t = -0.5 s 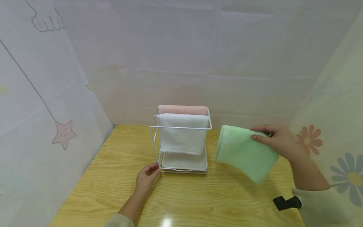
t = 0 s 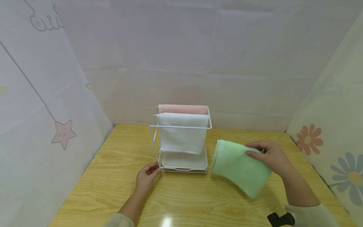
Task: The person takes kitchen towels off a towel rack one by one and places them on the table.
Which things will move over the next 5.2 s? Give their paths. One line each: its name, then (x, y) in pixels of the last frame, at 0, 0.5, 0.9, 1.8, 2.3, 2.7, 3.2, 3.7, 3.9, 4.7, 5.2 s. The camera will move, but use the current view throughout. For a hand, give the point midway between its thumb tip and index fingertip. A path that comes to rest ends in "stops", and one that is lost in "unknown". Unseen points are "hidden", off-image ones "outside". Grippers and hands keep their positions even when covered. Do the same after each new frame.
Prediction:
green towel: (243, 166) (240, 175) (241, 172) (246, 173) (246, 173) (246, 173) (247, 173) (247, 170) (248, 168) (259, 161) (260, 162)
right hand: (241, 149) (239, 156) (244, 151) (254, 158) (254, 161) (253, 159) (239, 167) (235, 169) (237, 168) (249, 164) (229, 172)

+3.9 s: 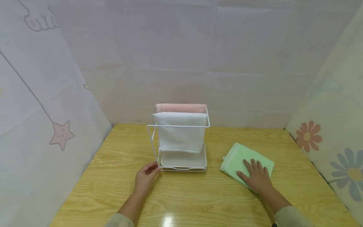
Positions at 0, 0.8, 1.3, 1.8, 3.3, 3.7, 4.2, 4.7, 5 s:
green towel: (247, 166) (258, 159) (258, 160) (264, 154) (276, 145) stops
right hand: (236, 166) (248, 163) (229, 170) (236, 167) (255, 158) (253, 155) (241, 133) (224, 118) (215, 114)

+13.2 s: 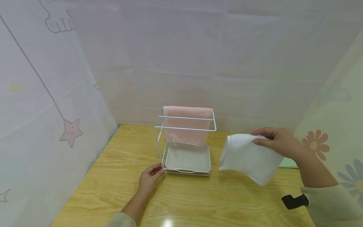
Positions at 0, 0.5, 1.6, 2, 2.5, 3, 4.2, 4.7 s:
white towel: (252, 156) (245, 174) (245, 177) (245, 178) (244, 179) (243, 179) (243, 167) (244, 166)
right hand: (248, 138) (239, 156) (243, 157) (246, 159) (246, 160) (246, 164) (234, 169) (233, 170)

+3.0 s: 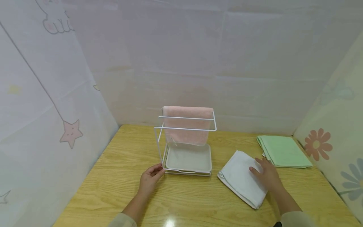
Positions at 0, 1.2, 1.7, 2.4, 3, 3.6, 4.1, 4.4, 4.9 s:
white towel: (244, 179) (244, 167) (245, 166) (244, 164) (245, 152) (244, 148) stops
right hand: (247, 164) (236, 169) (234, 170) (223, 179) (228, 167) (229, 161) (230, 158) (231, 148) (227, 124)

